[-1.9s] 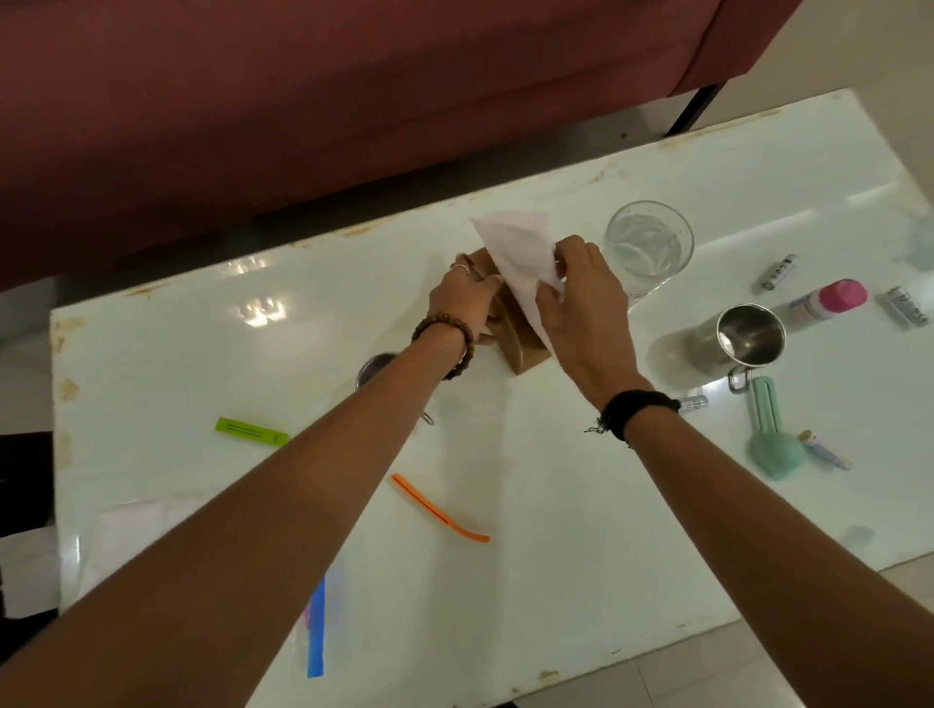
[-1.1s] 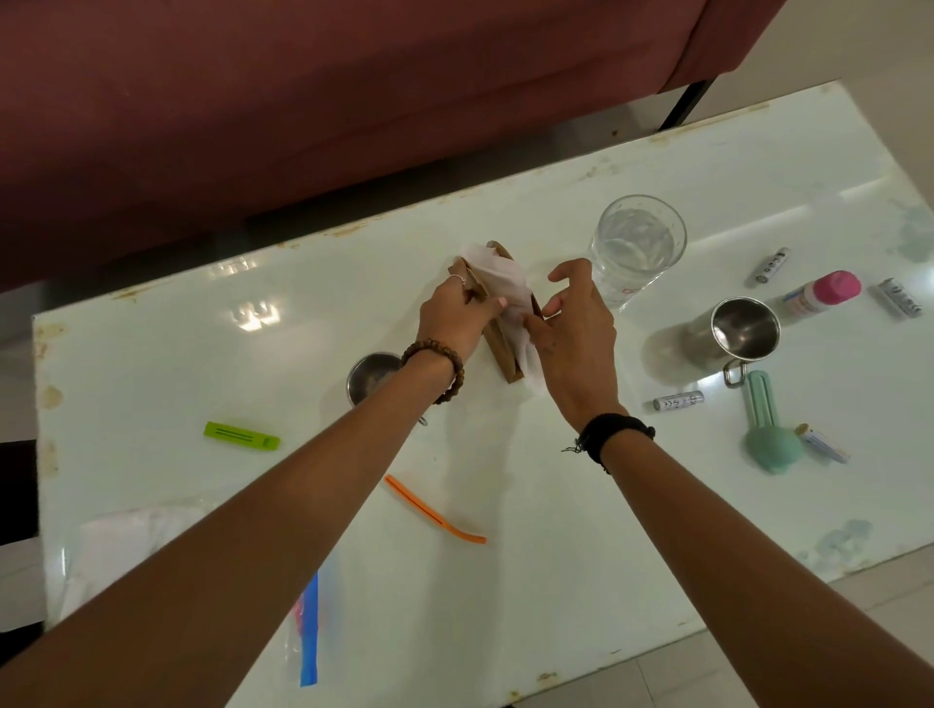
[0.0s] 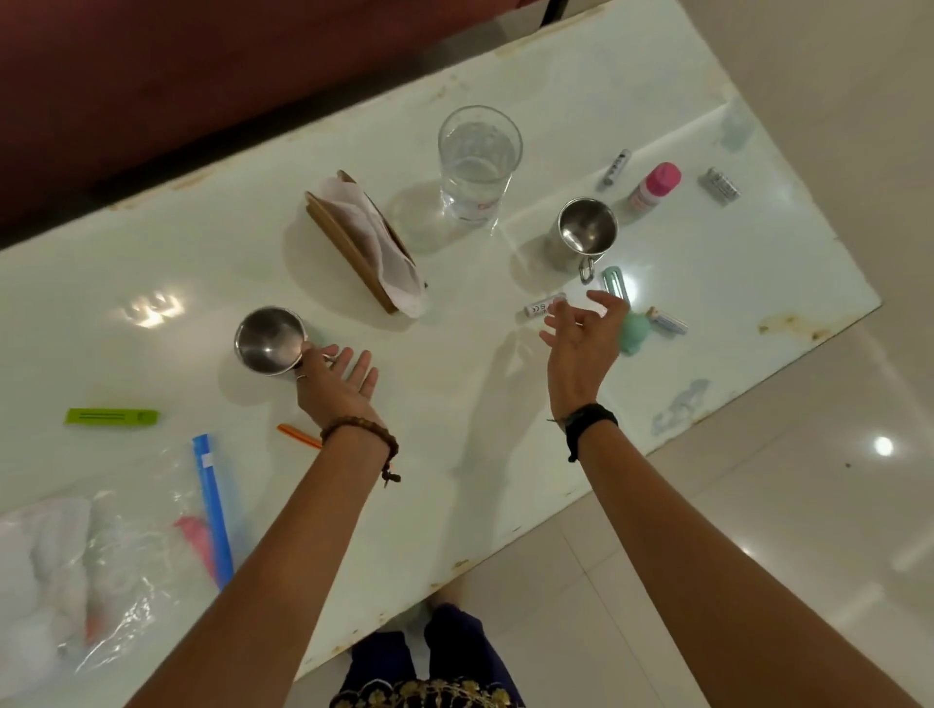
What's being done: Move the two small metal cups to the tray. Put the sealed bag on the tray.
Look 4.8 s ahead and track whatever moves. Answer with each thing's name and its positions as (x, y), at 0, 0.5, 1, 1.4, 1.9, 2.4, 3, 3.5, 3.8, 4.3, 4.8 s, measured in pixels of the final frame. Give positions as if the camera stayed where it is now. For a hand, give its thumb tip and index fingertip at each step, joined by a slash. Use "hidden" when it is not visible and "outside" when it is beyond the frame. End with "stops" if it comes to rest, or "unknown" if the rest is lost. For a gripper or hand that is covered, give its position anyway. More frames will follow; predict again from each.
small metal cup: (271, 342) (330, 346) (201, 424) outside outside outside outside stops
small metal cup: (585, 229) (583, 240) (353, 387) outside outside outside outside stops
clear zip bag with blue seal: (95, 569) (95, 569) (95, 569) (95, 569) (95, 569) (95, 569) (95, 569) (95, 569) (80, 578) (7, 608) outside
left hand: (316, 346)/(343, 349) (352, 364)/(384, 369) (203, 469)/(234, 446) outside outside outside outside (159, 537)/(151, 481) (123, 474)/(124, 430) outside outside
right hand: (561, 299)/(585, 296) (574, 258)/(557, 287) (363, 423)/(333, 450) outside outside outside outside (197, 506)/(212, 482) (148, 514)/(168, 482) outside outside

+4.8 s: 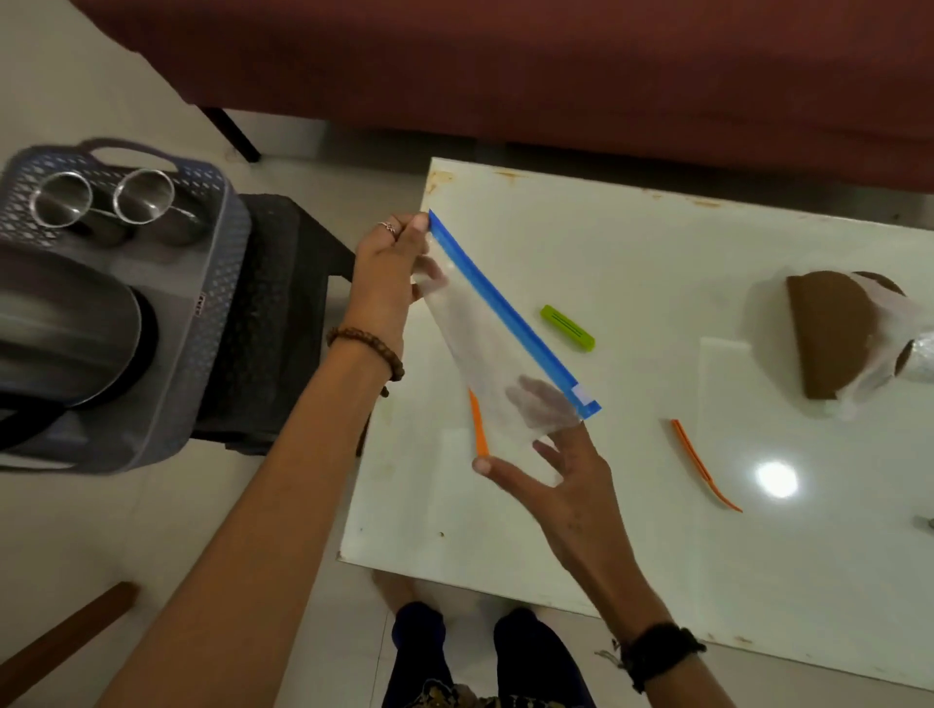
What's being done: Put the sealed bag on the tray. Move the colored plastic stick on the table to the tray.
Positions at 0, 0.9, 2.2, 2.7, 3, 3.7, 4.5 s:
clear zip bag with blue seal: (496, 336) (8, 140) (82, 183) (65, 194) stops
bent orange plastic stick: (702, 469) (702, 469) (702, 469) (702, 469) (702, 469) (702, 469) (665, 449)
straight orange plastic stick: (477, 423) (477, 423) (477, 423) (477, 423) (477, 423) (490, 405) (451, 437)
left hand: (420, 215)/(434, 227) (165, 287)/(203, 280) (128, 252)/(99, 256) (146, 271)/(117, 248) (265, 323)/(264, 305) (495, 442)/(507, 424) (455, 451)/(457, 428)
right hand: (476, 456)/(513, 383) (78, 136)/(13, 124) (94, 208)/(89, 188) (134, 231)/(134, 199) (306, 305)/(293, 298) (684, 455)/(676, 438) (671, 456)/(676, 464)

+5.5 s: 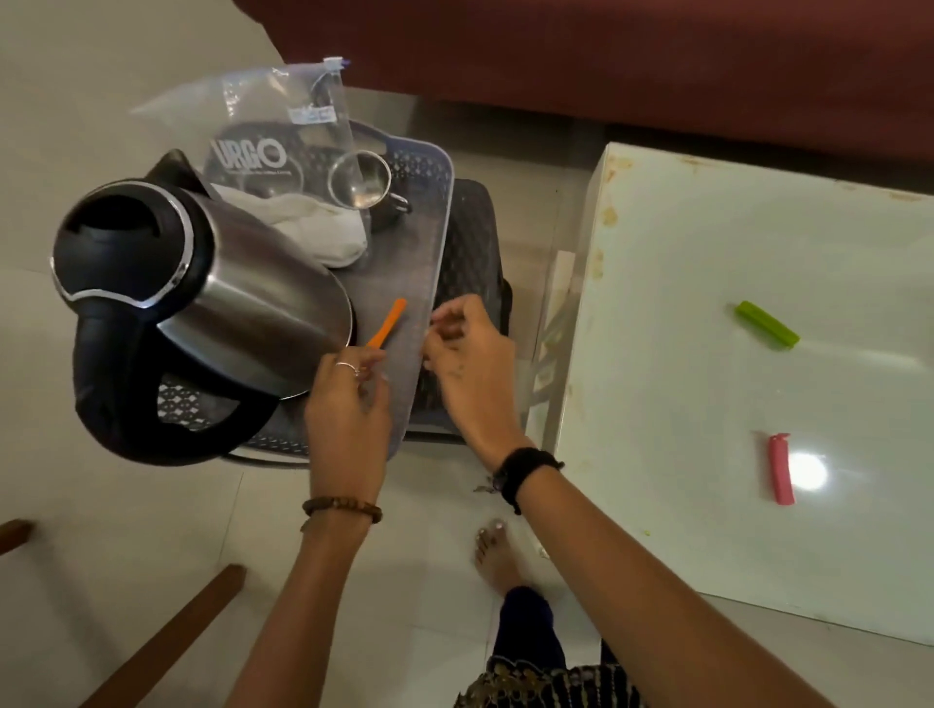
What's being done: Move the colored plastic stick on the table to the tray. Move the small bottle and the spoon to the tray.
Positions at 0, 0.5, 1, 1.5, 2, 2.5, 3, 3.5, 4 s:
bent orange plastic stick: (578, 384) (398, 342) stops
straight orange plastic stick: (384, 330) (352, 372) stops
green plastic stick clip: (768, 324) (768, 324) (755, 369) (593, 324) (353, 399) (368, 404) stops
pink plastic stick clip: (781, 469) (773, 459) (766, 450) (620, 369) (377, 391) (387, 365) stops
left hand: (378, 375)/(382, 354) (719, 401)/(752, 370) (738, 359)/(759, 346) (602, 344)/(584, 293) (358, 397)/(357, 385) (530, 381)/(533, 376) outside outside outside
right hand: (431, 329)/(431, 321) (763, 456)/(773, 434) (789, 462)/(796, 443) (656, 358)/(677, 334) (375, 355)/(390, 347) (549, 346)/(542, 347) outside outside outside

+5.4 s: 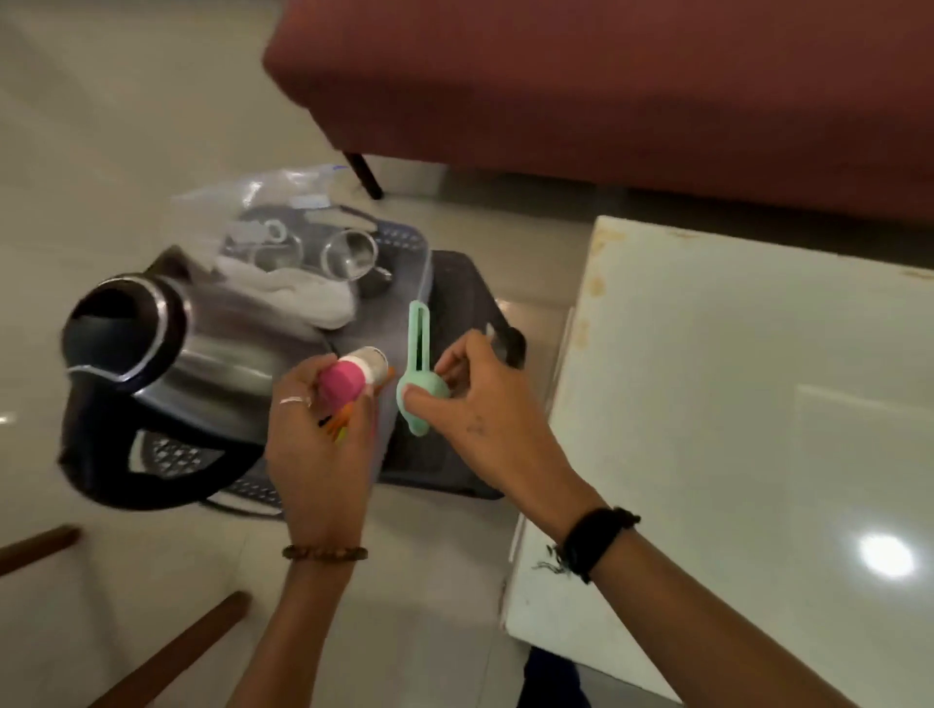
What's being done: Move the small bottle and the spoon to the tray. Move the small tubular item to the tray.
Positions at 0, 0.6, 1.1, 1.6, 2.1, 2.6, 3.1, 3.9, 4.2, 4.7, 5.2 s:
small bottle with pink cap: (352, 377) (351, 351) (351, 336) stops
mint green spoon: (420, 377) (377, 333) (384, 342) stops
small white tubular battery: outside outside outside outside outside outside outside (342, 424) hidden hidden hidden
small white tubular battery: outside outside outside outside outside outside outside (358, 422) (347, 418) hidden hidden
left hand: (368, 386)/(341, 361) (354, 345)/(348, 316) (593, 415)/(597, 390) outside outside outside outside (352, 416)/(353, 402) (353, 440)/(355, 451) (785, 453)/(812, 457) outside
right hand: (393, 390)/(436, 378) (384, 339)/(397, 346) (588, 411)/(588, 410) outside outside outside outside (344, 403)/(351, 398) (345, 408)/(347, 418) (823, 435)/(810, 426) outside

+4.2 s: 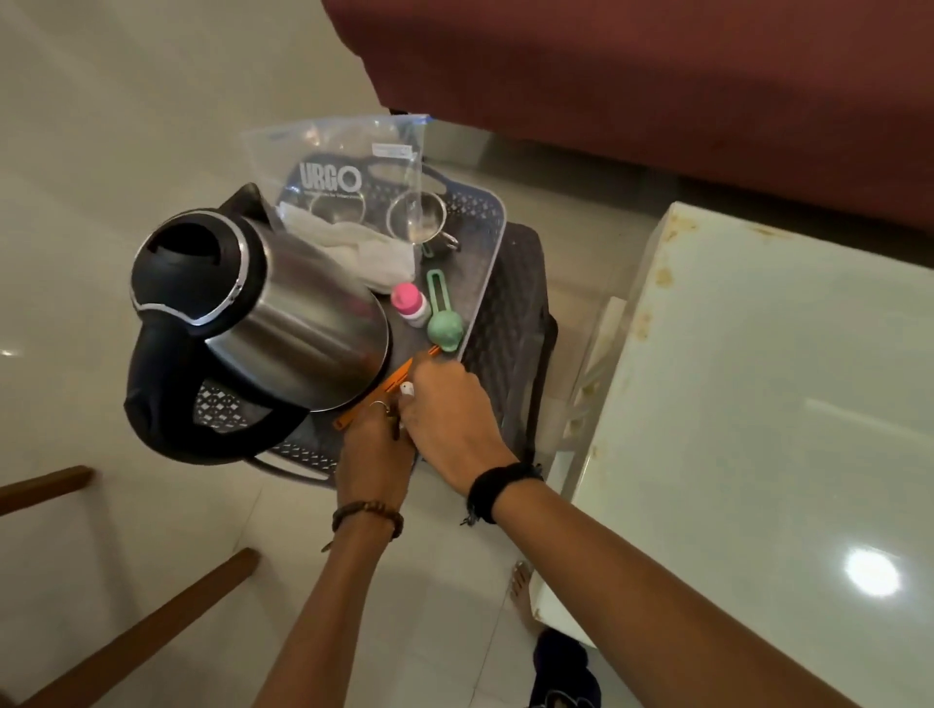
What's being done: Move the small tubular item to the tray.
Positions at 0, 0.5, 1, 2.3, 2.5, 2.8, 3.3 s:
small white tubular battery: (407, 388) hidden hidden hidden hidden (425, 379) (425, 379)
small white tubular battery: outside outside outside outside (811, 467) (410, 390) (393, 432)
small white tubular battery: outside outside outside outside (823, 468) (467, 399) (404, 450)
left hand: (407, 411)/(409, 423) (879, 472)/(911, 480) outside outside (839, 489)/(800, 449) (412, 405)/(400, 397) (385, 433)/(391, 427)
right hand: (412, 378)/(411, 389) (923, 458)/(911, 447) outside outside (855, 484)/(867, 432) (453, 385)/(476, 371) (397, 401)/(407, 399)

